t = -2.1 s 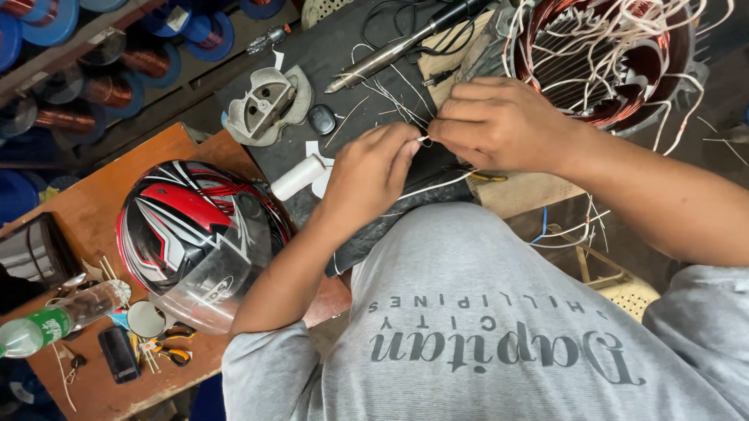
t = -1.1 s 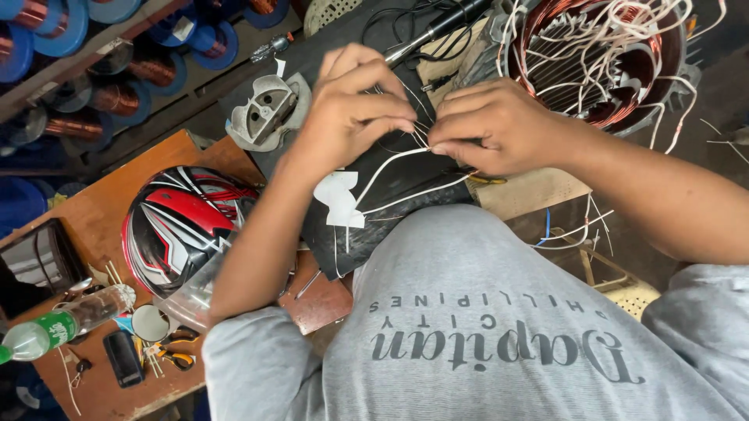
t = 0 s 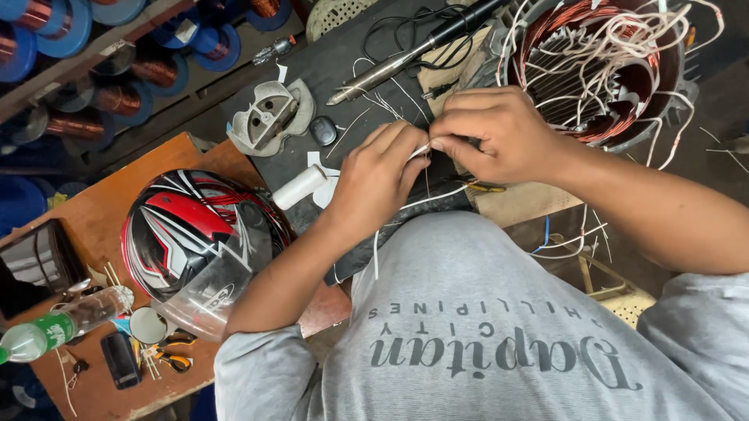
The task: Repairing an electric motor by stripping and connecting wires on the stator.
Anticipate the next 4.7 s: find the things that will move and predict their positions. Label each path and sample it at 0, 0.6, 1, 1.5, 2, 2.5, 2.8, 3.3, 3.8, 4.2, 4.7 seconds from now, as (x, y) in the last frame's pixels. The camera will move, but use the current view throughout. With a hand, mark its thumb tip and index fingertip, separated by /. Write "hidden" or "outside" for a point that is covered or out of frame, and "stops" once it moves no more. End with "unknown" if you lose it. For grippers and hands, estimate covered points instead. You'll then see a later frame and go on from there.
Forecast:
white insulated lead wire: (377, 240) (352, 249) (344, 250) (378, 244) (364, 247) (386, 186) (338, 254) (339, 248) (360, 243) (361, 252) (362, 249)
white-sleeved copper stator wire: (428, 147) (430, 150) (426, 149) (428, 141) (424, 147) (425, 144) (421, 156) (418, 159) (451, 133) (420, 152) (418, 148)
left hand: (424, 158)/(425, 149) (428, 153)/(425, 154) (424, 154)/(423, 147) (423, 142)/(434, 141) (415, 135)/(412, 127) (422, 146)/(418, 142) (414, 158)/(420, 159) (411, 154)/(419, 155) (412, 151)/(419, 152) (413, 154)/(417, 161) (411, 151)/(413, 146)
right hand: (431, 136)/(431, 143) (430, 151)/(437, 156) (430, 143)/(443, 148) (432, 142)/(445, 147) (429, 143)/(440, 144) (430, 140)/(436, 142) (427, 149)/(438, 155) (423, 150)/(436, 153) (435, 192)/(428, 190) (437, 139)/(436, 152) (420, 143)/(413, 146)

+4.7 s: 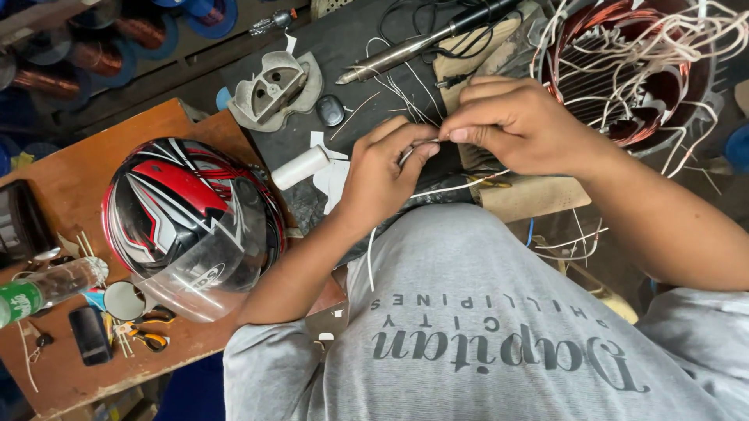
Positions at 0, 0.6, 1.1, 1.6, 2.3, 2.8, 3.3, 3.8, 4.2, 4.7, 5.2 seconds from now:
white insulated lead wire: (372, 240) (425, 130) (433, 115) (429, 118) (336, 226) (336, 229) (338, 233) (336, 249) (434, 118) (411, 127) (407, 131)
white-sleeved copper stator wire: (442, 140) (446, 121) (448, 110) (438, 114) (438, 102) (456, 105) (451, 116) (447, 121) (446, 116) (443, 122) (472, 116)
left hand: (433, 143)/(436, 137) (433, 133)/(428, 117) (436, 119)/(431, 105) (429, 117)/(428, 102) (417, 101)/(424, 92) (431, 108)/(441, 98) (443, 117)/(442, 101) (438, 121)/(437, 122) (435, 122)/(435, 105) (431, 124)/(435, 134) (431, 127)/(438, 131)
right hand: (447, 135)/(438, 137) (430, 99)/(429, 104) (463, 113)/(438, 93) (442, 113)/(439, 115) (453, 108)/(424, 29) (464, 106)/(457, 93) (455, 115)/(452, 112) (455, 116)/(455, 119) (453, 114)/(454, 115) (454, 115)/(454, 116) (442, 159)/(442, 145)

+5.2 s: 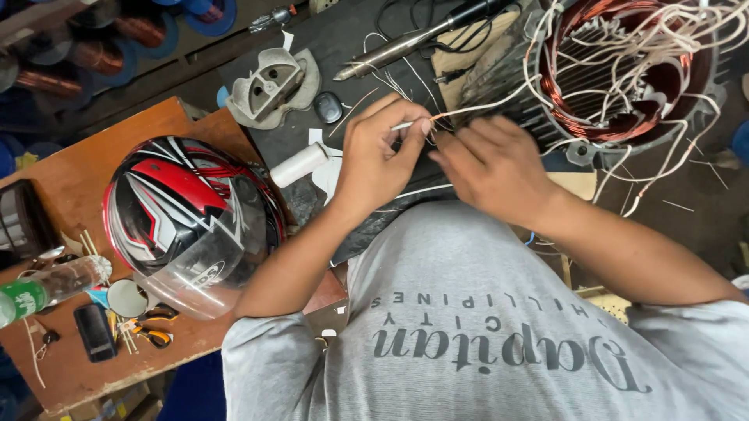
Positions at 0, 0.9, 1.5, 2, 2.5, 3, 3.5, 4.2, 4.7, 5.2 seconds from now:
white insulated lead wire: (403, 126) (375, 235) (436, 129) (424, 124) (357, 236) (425, 136) (423, 126) (427, 124) (412, 116) (410, 119)
white-sleeved copper stator wire: (468, 110) (451, 118) (456, 123) (464, 109) (463, 122) (444, 129) (441, 117) (441, 117) (466, 99) (465, 104)
left hand: (427, 122)/(434, 126) (429, 128)/(433, 123) (433, 125)/(432, 119) (430, 120)/(431, 125) (430, 136)/(437, 132) (423, 134)/(430, 133) (422, 127)/(416, 130) (430, 122)/(421, 118) (417, 115)/(419, 111) (422, 116)/(425, 116)
right hand: (439, 154)/(439, 140) (432, 96)/(435, 110) (437, 96)/(437, 111) (462, 142)/(464, 137) (460, 155)/(448, 153) (447, 112)/(444, 123) (425, 101)/(434, 113) (429, 101)/(440, 106) (437, 157)/(451, 108) (462, 133)/(451, 137)

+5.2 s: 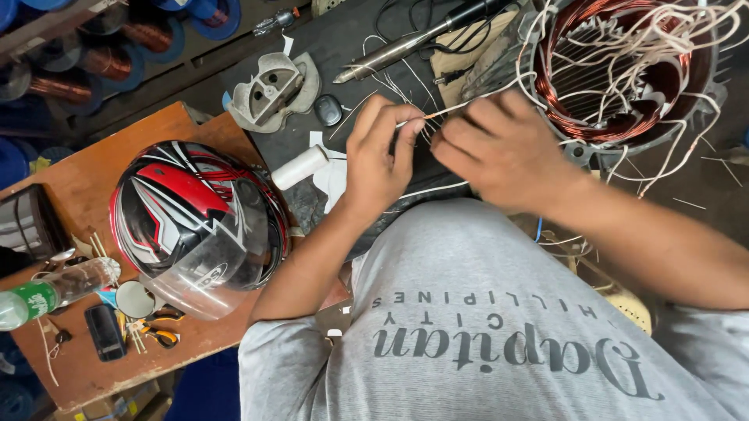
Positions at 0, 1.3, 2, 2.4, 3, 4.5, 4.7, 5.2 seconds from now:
white insulated lead wire: (404, 123) (413, 115) (411, 115) (416, 119) (411, 119) (421, 126) (416, 122) (406, 129)
white-sleeved copper stator wire: (459, 106) (440, 108) (459, 105) (432, 115) (436, 110) (441, 119) stops
right hand: (456, 136)/(446, 140) (444, 91)/(450, 100) (435, 144)/(448, 123) (447, 120)/(449, 123) (417, 80)/(425, 84) (424, 95)/(429, 98) (427, 105)/(435, 109) (429, 101)/(440, 100)

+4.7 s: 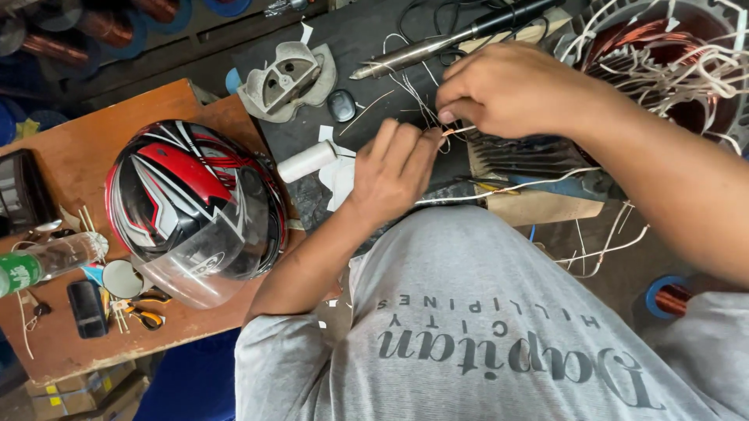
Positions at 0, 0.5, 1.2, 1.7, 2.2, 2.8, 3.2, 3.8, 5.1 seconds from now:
white insulated lead wire: (441, 134) (429, 140) (428, 147) (444, 136) (426, 134) (449, 147) (448, 141) (433, 141) (448, 141)
white-sleeved copper stator wire: (463, 130) (466, 133) (466, 142) (464, 130) (465, 128) (462, 144) (465, 137) (484, 132) (483, 129)
left hand: (437, 138)/(433, 135) (438, 139)/(442, 137) (452, 143)/(458, 145) (437, 136)/(441, 133) (436, 133)/(442, 131) (444, 145)/(454, 145) (434, 143)/(441, 137) (445, 138)/(452, 138) (442, 145)/(448, 134)
right hand: (450, 116)/(457, 120) (454, 113)/(465, 113) (480, 162)/(482, 161) (447, 109)/(455, 109) (455, 101)/(463, 105) (482, 136)/(482, 134) (450, 120)/(466, 130) (455, 164)/(475, 150) (471, 143)/(476, 104)

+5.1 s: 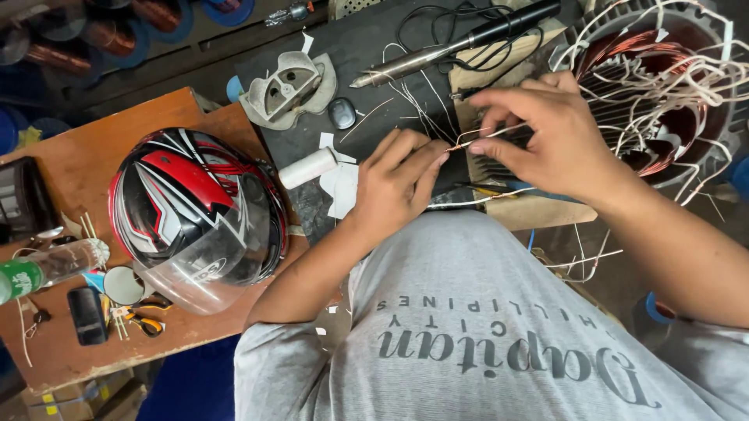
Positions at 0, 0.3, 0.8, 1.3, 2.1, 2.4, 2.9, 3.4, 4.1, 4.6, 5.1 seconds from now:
white-sleeved copper stator wire: (480, 139) (476, 144) (477, 142) (482, 140) (468, 137) (469, 136) (469, 140) (491, 139) (469, 142) (460, 136) (480, 138)
left hand: (440, 155)/(446, 144) (445, 158)/(450, 149) (443, 153)/(449, 143) (447, 150)/(451, 142) (447, 143)/(452, 137) (448, 147)/(446, 145) (443, 147)/(448, 137) (450, 149)/(458, 151) (448, 153)/(449, 148) (441, 143)/(447, 129) (445, 146)/(454, 143)
right hand: (468, 153)/(472, 115) (462, 153)/(471, 144) (469, 147)/(471, 144) (465, 151)/(469, 143) (466, 115)/(463, 113) (462, 116)/(460, 120) (456, 142)/(471, 151) (473, 171)/(483, 150) (462, 122)/(477, 124) (453, 122)/(467, 136) (458, 169)/(470, 162)

